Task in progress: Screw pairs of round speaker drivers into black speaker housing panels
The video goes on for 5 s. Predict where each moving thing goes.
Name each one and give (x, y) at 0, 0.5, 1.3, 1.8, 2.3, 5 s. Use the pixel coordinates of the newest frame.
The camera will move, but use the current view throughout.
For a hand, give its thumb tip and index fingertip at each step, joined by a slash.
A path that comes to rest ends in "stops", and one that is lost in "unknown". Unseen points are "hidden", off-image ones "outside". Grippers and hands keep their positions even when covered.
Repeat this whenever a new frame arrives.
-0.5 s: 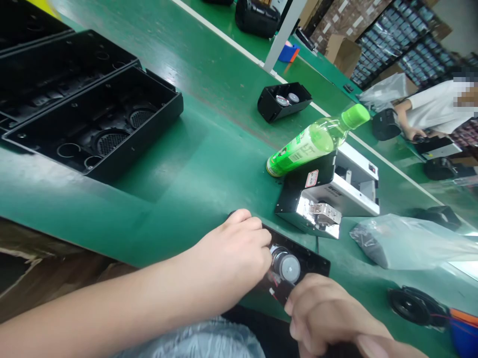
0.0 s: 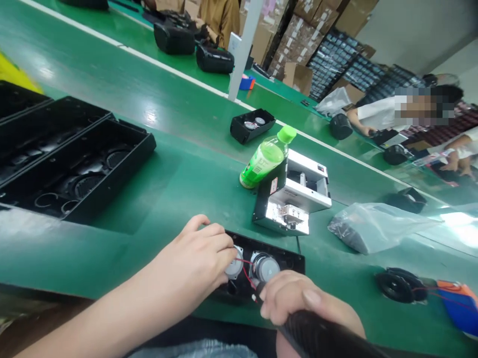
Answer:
black electric screwdriver: hidden hidden (446, 194) (419, 208) (379, 235) (331, 243)
left hand: (231, 271)/(236, 263) (224, 269)/(244, 256) (226, 260)/(242, 253) (229, 267)/(245, 255) (228, 269)/(241, 256) (224, 266)/(230, 263)

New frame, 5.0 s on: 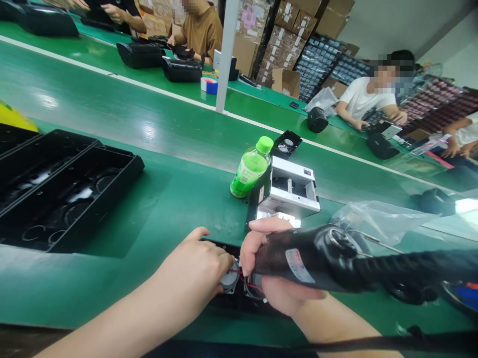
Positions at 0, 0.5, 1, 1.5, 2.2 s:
black electric screwdriver: (302, 259) (326, 252) (304, 254) (286, 249) (457, 273)
left hand: (216, 282)/(223, 279) (212, 286)/(234, 274) (212, 282)/(226, 278) (217, 282)/(222, 278) (213, 286)/(230, 270)
right hand: (333, 307)/(254, 226) (369, 301)/(277, 219) (336, 310)/(259, 221) (316, 298)/(247, 227) unknown

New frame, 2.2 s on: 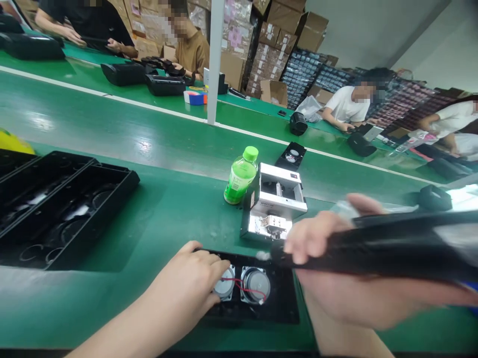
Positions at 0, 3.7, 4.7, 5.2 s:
black electric screwdriver: (388, 249) hidden (344, 189) (316, 255)
black housing panel with two drivers: (243, 288) (262, 293) stops
left hand: (210, 294)/(226, 276) (237, 298)/(246, 280) (240, 319)/(249, 311) (242, 317)/(249, 311)

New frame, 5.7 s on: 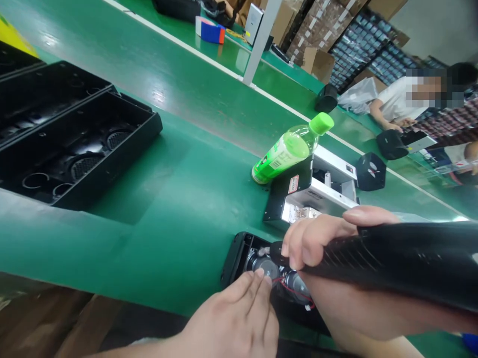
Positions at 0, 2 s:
black housing panel with two drivers: (276, 280) (288, 282)

